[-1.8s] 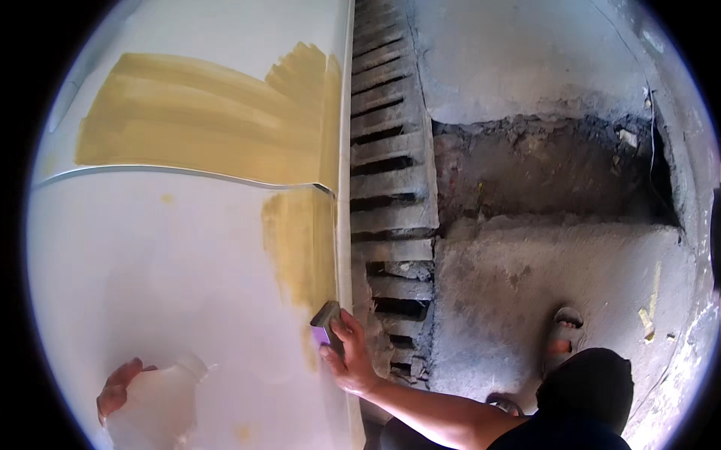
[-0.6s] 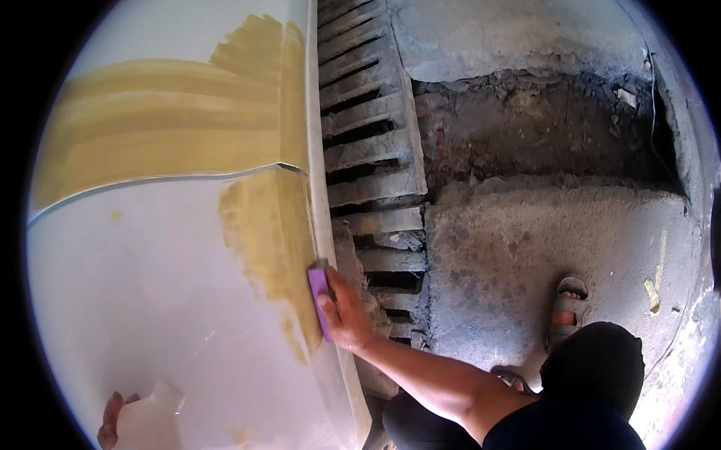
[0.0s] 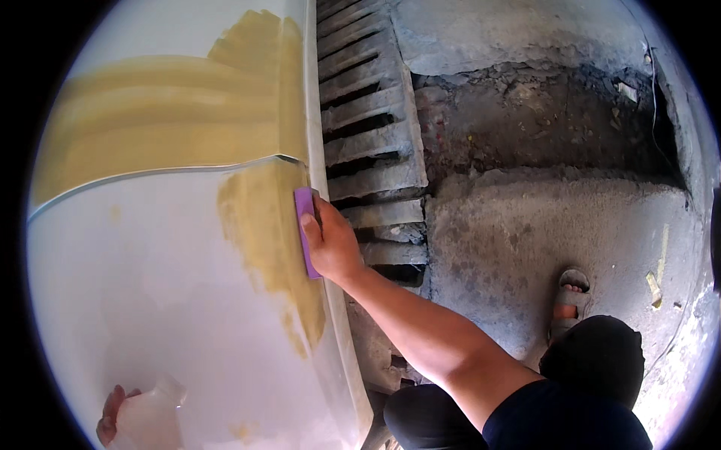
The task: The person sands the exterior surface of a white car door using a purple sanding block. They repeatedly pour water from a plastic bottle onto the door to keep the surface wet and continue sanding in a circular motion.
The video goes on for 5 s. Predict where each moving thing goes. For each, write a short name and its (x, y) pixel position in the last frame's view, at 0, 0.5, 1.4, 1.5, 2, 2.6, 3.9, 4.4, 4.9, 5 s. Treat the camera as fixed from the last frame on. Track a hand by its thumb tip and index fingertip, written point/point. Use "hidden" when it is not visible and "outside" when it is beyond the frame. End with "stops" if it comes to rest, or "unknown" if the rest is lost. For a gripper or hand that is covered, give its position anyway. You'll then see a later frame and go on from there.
purple sandpaper sheet: (306, 231) (428, 266) (407, 286) (359, 327) (318, 335) (313, 332) (304, 283) (290, 296) (280, 249) (289, 298)
black sanding block: (317, 214) (400, 223) (515, 239) stops
clear plastic bottle: (149, 420) (146, 420) (136, 413) (138, 412) (147, 418) (176, 447) (177, 443) (168, 436) (156, 425) (152, 422)
left hand: (111, 399)/(110, 383) (114, 389)/(115, 372) (101, 373)/(106, 356) (101, 372)/(106, 356) (112, 388)/(113, 371) (169, 436)/(157, 409) (178, 441)/(158, 404) (142, 409)/(151, 388) (120, 395)/(124, 376) (119, 396)/(122, 377)
right hand: (305, 225)/(311, 210) (435, 246)/(428, 245) (406, 283)/(414, 261) (350, 326)/(347, 292) (302, 347)/(324, 312) (295, 334)/(322, 308) (284, 298)/(314, 266) (272, 308)/(298, 268) (261, 256)/(291, 216) (273, 316)/(297, 269)

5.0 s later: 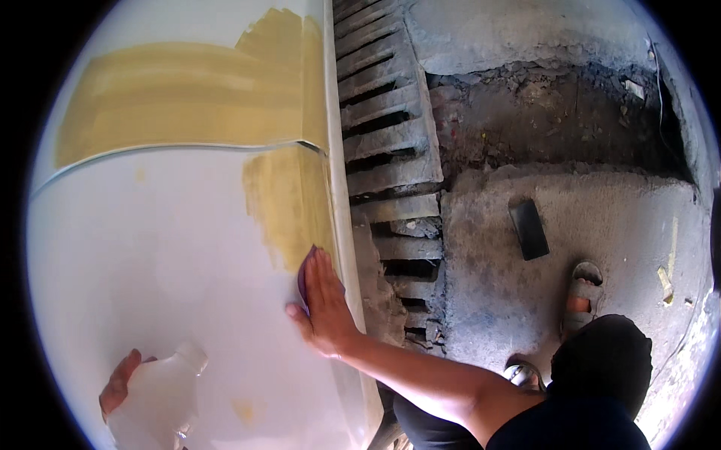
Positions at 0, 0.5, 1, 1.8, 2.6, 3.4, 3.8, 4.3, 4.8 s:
purple sandpaper sheet: (305, 281) (288, 222) (300, 194) (321, 205) (327, 220) (320, 199) (308, 193) (304, 199) (303, 216)
clear plastic bottle: (154, 403) (127, 388) (130, 380) (134, 367) (133, 364) (122, 364) (127, 361) hidden hidden
left hand: (122, 373)/(127, 355) (110, 369)/(113, 351) (109, 362)/(108, 347) (128, 366)/(104, 358) (129, 367)/(104, 359) (126, 368)/(102, 362) (123, 367)/(99, 363) unknown
right hand: (288, 299)/(314, 253) (273, 237)/(304, 202) (282, 186)/(311, 172) (314, 190)/(327, 178) (319, 212)/(315, 208) (307, 180)/(312, 170) (301, 181)/(309, 163) (293, 172)/(306, 162) (295, 210)/(313, 184)

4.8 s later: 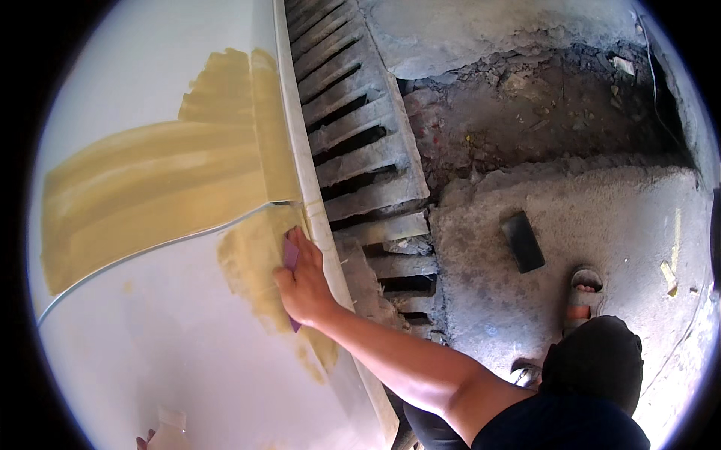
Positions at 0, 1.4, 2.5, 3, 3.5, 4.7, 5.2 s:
purple sandpaper sheet: (292, 264) (303, 250) hidden hidden hidden hidden hidden
clear plastic bottle: hidden (168, 435) (468, 440) hidden hidden hidden hidden
white car front door: (169, 124) (169, 124) (169, 124) (152, 135) (144, 106) hidden hidden
right hand: (282, 261)/(296, 229) (285, 237)/(296, 214) unknown

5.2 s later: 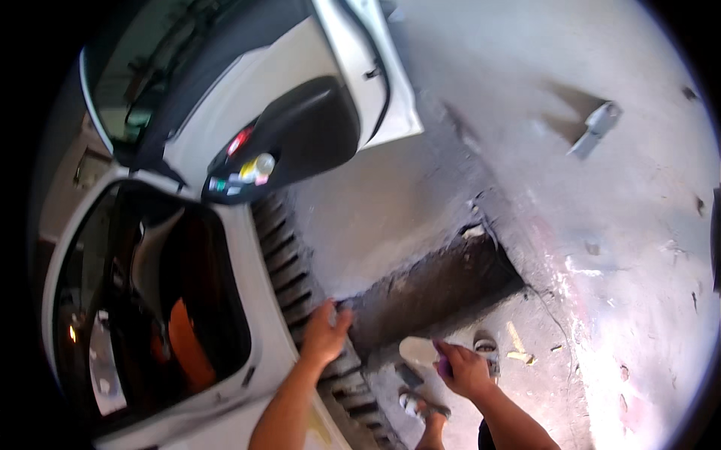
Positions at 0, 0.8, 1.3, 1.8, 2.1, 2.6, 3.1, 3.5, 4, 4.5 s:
purple sandpaper sheet: (444, 362) (344, 400) (302, 405) (296, 386) (297, 393) (297, 396) (302, 401) (294, 384) (292, 400) (300, 388)
clear plastic bottle: (422, 352) (236, 434) (246, 429) (255, 430) (253, 433) stops
left hand: (345, 313)/(332, 304) (251, 435)/(239, 424) (258, 439)/(229, 425) (258, 434)/(237, 425) (254, 434)/(237, 426) (251, 432)/(236, 426) stops
right hand: (441, 364)/(440, 340) (341, 409)/(340, 391) (295, 414)/(302, 394) (290, 394)/(297, 377) (289, 398)/(297, 380) (292, 402)/(298, 385) (297, 409)/(302, 393) (288, 393)/(298, 379) (288, 405)/(296, 390) (294, 388)/(302, 380)

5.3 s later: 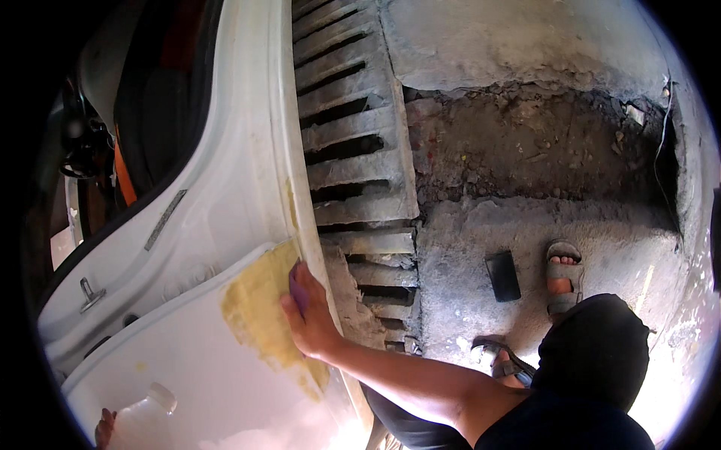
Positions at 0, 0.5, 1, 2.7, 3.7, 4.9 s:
purple sandpaper sheet: (297, 289) (286, 262) (289, 271) (279, 291) (262, 291) (299, 253)
clear plastic bottle: (141, 424) (142, 429) (144, 425) (151, 437) (158, 443) (151, 437)
left hand: (136, 421)/(101, 420) (136, 443)/(108, 422) (139, 444)/(108, 412) outside/(130, 431) outside outside/(131, 441)
right hand: (282, 292)/(296, 263) (269, 255)/(289, 233) (270, 248)/(291, 235) (293, 308)/(267, 255) (264, 332)/(246, 273) (298, 275)/(297, 234)

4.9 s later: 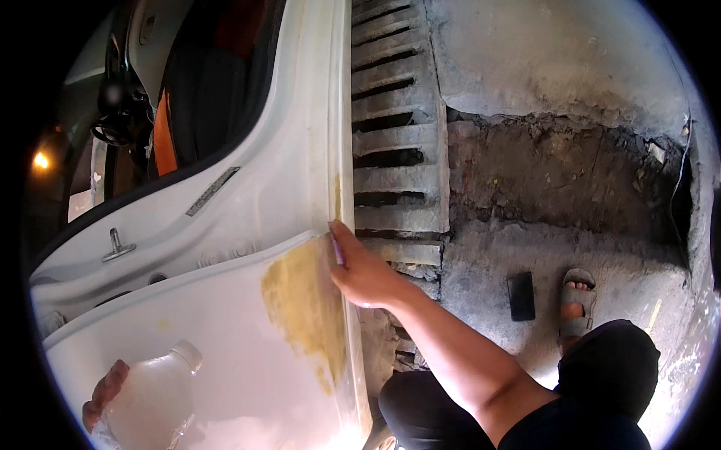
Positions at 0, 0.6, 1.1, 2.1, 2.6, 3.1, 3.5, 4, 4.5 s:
purple sandpaper sheet: (338, 249) (306, 282) (323, 264) (338, 367) (333, 362) (324, 366) (317, 332) (328, 353) (305, 339)
clear plastic bottle: (150, 403) (151, 398) (151, 396) (154, 402) (184, 420) (184, 416) (183, 414) stops
left hand: (154, 436)/(125, 404) (153, 421)/(109, 369) (160, 430)/(103, 367) outside/(100, 363) outside/(130, 377) outside/(132, 377) outside/(128, 374) outside/(131, 374) (198, 449)/(124, 374)
right hand: (336, 268)/(338, 232) (288, 293)/(320, 256) (312, 249)/(330, 237) (329, 361)/(345, 338) (325, 363)/(343, 336) (307, 366)/(330, 330) (298, 332)/(327, 293) (319, 331)/(343, 301) (290, 352)/(306, 307)

